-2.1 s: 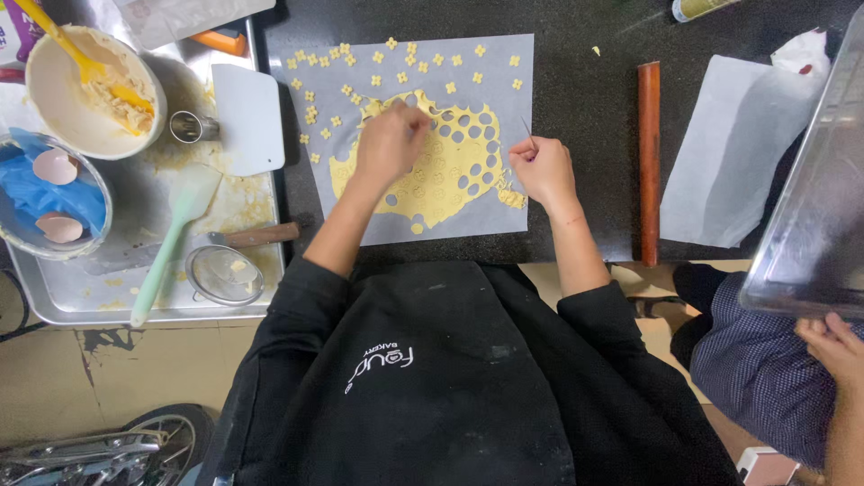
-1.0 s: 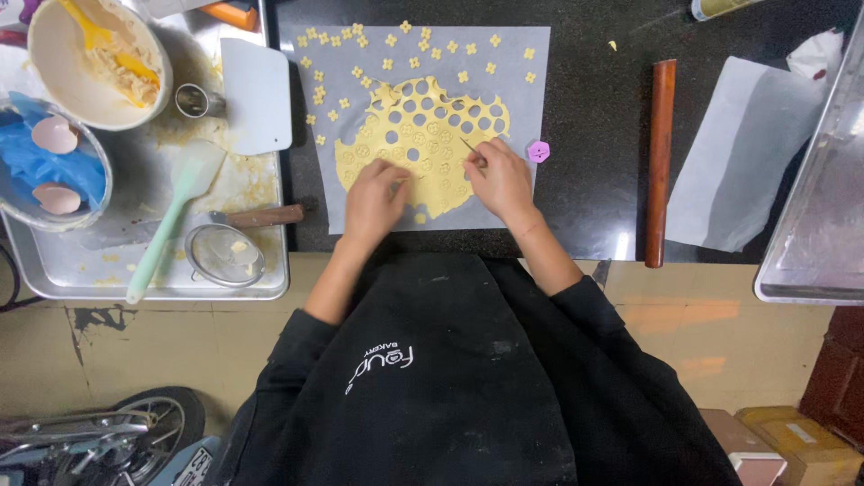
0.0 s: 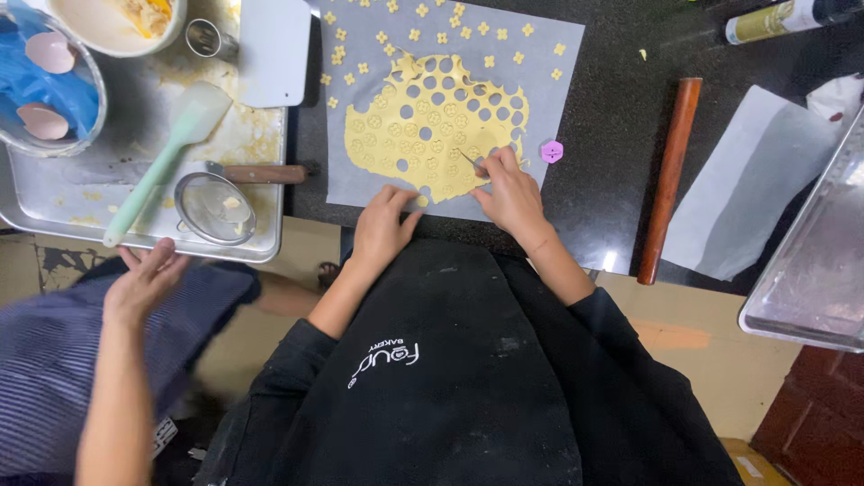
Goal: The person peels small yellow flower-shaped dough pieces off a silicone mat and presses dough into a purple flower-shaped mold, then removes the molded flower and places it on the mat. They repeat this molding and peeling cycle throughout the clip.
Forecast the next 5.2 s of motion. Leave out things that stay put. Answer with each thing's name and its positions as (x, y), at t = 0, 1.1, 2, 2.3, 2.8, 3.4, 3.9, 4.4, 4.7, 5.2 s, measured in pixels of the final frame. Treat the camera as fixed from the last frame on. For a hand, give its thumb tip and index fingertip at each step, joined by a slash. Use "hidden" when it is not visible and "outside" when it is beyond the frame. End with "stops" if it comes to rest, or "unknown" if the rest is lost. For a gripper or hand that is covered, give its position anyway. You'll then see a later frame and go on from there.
red-handled paring knife: (478, 166) (539, 145) (535, 147) (536, 151) (538, 151) (540, 149) (533, 151) (527, 152) (536, 150) (539, 152)
small yellow dough flower: (423, 201) (485, 144) (489, 143) (486, 143) (487, 144) (488, 145) (488, 147) (488, 152) (499, 150) (501, 153)
left hand: (420, 213)/(415, 196) (487, 154)/(487, 138) (483, 149)/(484, 148) (477, 140)/(480, 139) (481, 143)/(484, 142) (477, 142)/(482, 138) (485, 152)/(486, 150) (479, 152)/(481, 153) (477, 159)/(477, 159) (496, 163)/(496, 153)
right hand: (473, 195)/(483, 175) (498, 149)/(499, 149) (511, 139)/(508, 140) (504, 143)/(504, 147) (498, 148)/(502, 150) (501, 145)/(505, 146) (492, 156)/(499, 150) (500, 164)/(507, 161) (513, 152)/(513, 152) (515, 152)/(512, 158)

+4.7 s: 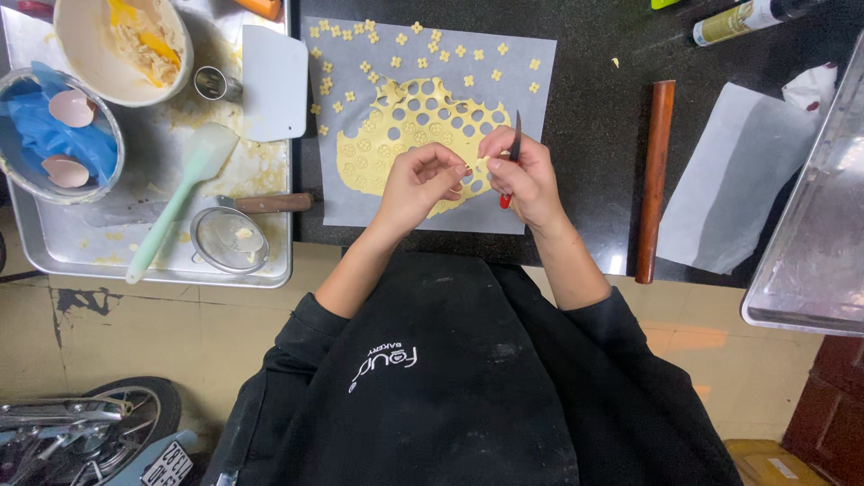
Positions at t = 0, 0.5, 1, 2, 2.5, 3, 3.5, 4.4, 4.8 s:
red-handled paring knife: (513, 158) (516, 160) (573, 138) stops
purple flower mold: (543, 158) (543, 158) (543, 158) (529, 199) (537, 215) stops
small yellow dough flower: (483, 162) (486, 165) (452, 161) (513, 193) (532, 213) (518, 216) (515, 213) (521, 214) (522, 215)
left hand: (460, 171)/(461, 171) (479, 173)/(479, 164) (447, 162)/(445, 154) (505, 207)/(507, 188) (526, 243)/(527, 205) (509, 226)/(515, 199) (509, 218)/(510, 208) (515, 223)/(514, 206) (516, 222)/(515, 207)
right hand: (492, 162)/(493, 162) (495, 162)/(493, 167) (563, 144)/(573, 123) (524, 213)/(528, 193) (524, 231)/(540, 202) (521, 220)/(536, 199) (514, 209)/(532, 204) stops

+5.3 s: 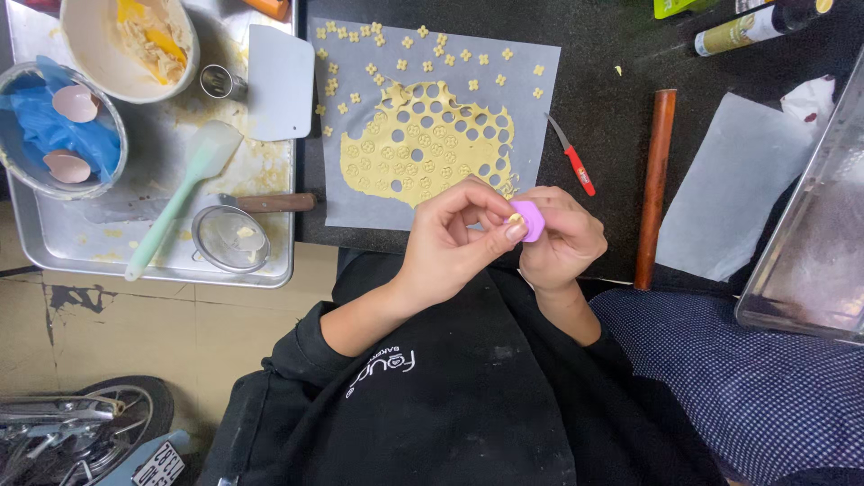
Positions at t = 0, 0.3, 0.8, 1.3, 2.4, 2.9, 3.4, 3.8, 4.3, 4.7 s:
purple flower mold: (527, 220) (525, 225) (517, 227) (524, 216) (514, 214) (507, 214) (504, 221) (504, 222) (507, 228) (512, 214)
small yellow dough flower: (517, 221) (515, 225) (509, 222) (520, 222) (511, 220) (504, 220) (502, 227) (502, 229) (504, 232) (497, 223)
left hand: (517, 232)/(510, 215) (516, 236)/(506, 219) (506, 230)/(495, 217) (500, 224)/(510, 205) (490, 227)/(500, 209) (487, 237)/(493, 210) (485, 247)/(491, 218) (489, 242)/(493, 217) (488, 236)/(497, 215) (485, 216)/(494, 205)
right hand: (513, 213)/(531, 208) (511, 220)/(530, 210) (507, 217)/(528, 216) (507, 221)/(518, 210) (502, 205)/(514, 201) (494, 204)/(507, 203) (490, 211)/(504, 209) (491, 213)/(505, 212) (493, 223)/(506, 215) (499, 213)/(510, 203)

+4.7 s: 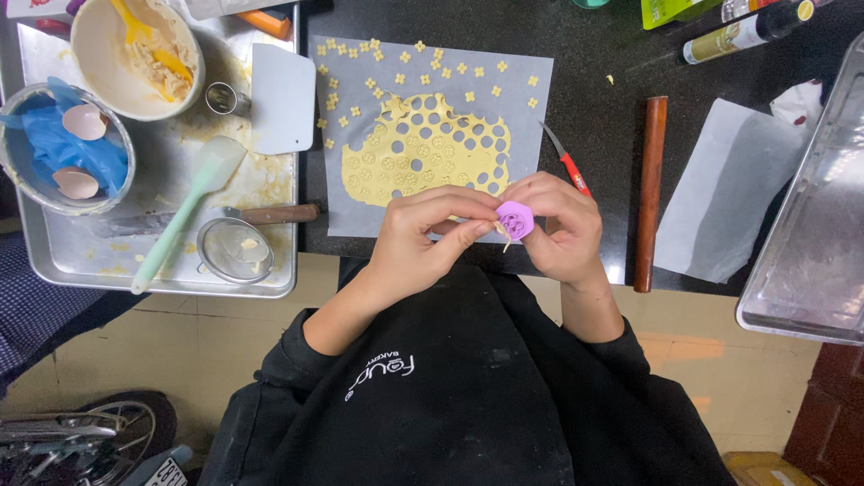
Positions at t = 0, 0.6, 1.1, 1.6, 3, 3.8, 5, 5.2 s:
purple flower mold: (513, 220) (539, 196) (514, 211) (528, 214) (540, 211) (625, 218) (590, 222) (579, 219)
small yellow dough flower: (499, 228) (478, 206) (488, 194) (491, 207) (504, 205) (609, 199) (556, 190) (542, 190)
left hand: (487, 222)/(496, 212) (459, 196)/(472, 196) (473, 211)/(486, 193) (473, 226)/(485, 210) (482, 211)/(482, 202) (564, 190)/(553, 200) (537, 192)/(536, 180) (522, 192)/(525, 180)
right hand: (501, 219)/(511, 210) (542, 193)/(541, 191) (518, 181)/(494, 199) (503, 210)/(496, 209) (518, 206)/(513, 205) (605, 203)/(600, 203) (552, 202)/(563, 190) (540, 205)/(551, 191)

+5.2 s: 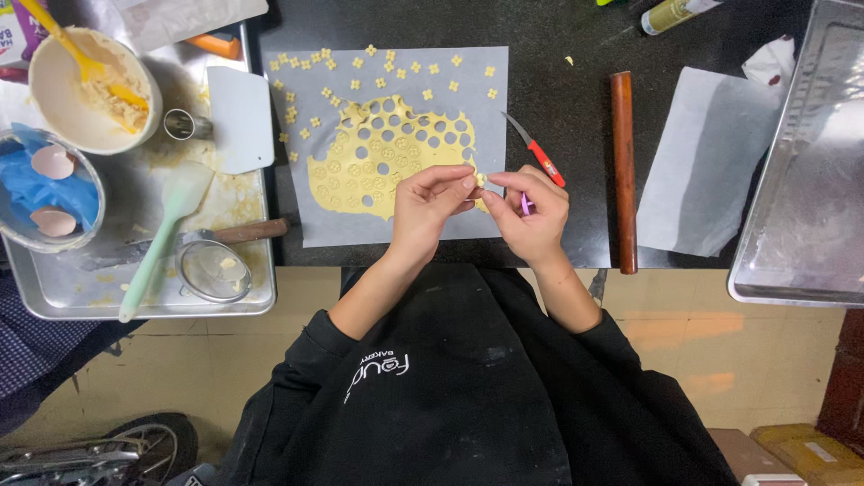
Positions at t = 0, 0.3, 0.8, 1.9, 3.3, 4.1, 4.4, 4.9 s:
purple flower mold: (525, 204) (498, 191) (487, 122) hidden (412, 137) hidden hidden hidden
small yellow dough flower: (481, 178) (461, 177) (457, 119) (453, 86) stops
small yellow dough flower: hidden hidden hidden hidden (372, 146) (379, 161) (373, 166) (321, 87)
left hand: (467, 183)/(471, 171) (446, 183)/(451, 172) (407, 177)/(406, 165) (347, 157)/(350, 144) (368, 153)/(376, 147) (371, 165)/(379, 164) (363, 157)/(373, 154) (319, 88)/(318, 83)
right hand: (486, 194)/(493, 178) (467, 183)/(465, 175) (457, 123)/(456, 119) (387, 128)/(397, 120) (380, 138)/(377, 132) (390, 151)/(389, 151) (402, 152)/(403, 152) (469, 186)/(471, 185)

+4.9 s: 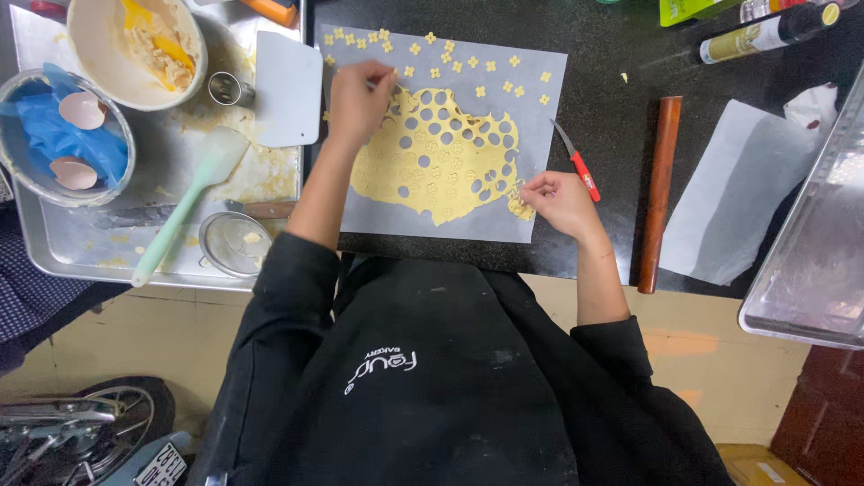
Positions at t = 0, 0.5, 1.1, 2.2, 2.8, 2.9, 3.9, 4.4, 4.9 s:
small yellow dough flower: hidden hidden hidden hidden hidden hidden (456, 139) (465, 138) (479, 137)
left hand: (393, 74)/(392, 69) (391, 51)/(392, 50) (411, 66)/(413, 63) (462, 178)/(463, 175) (444, 149)/(445, 144) (446, 148)/(447, 140) (448, 145)/(444, 145) (444, 143)/(442, 142) (475, 143)/(474, 141)
right hand: (523, 194)/(524, 193) (537, 173)/(541, 171) (537, 147)/(539, 147) (488, 151)/(491, 140) (463, 143)/(467, 138) (465, 143)/(470, 138) (475, 147)/(460, 136) (470, 145)/(476, 142) (485, 143)/(485, 144)

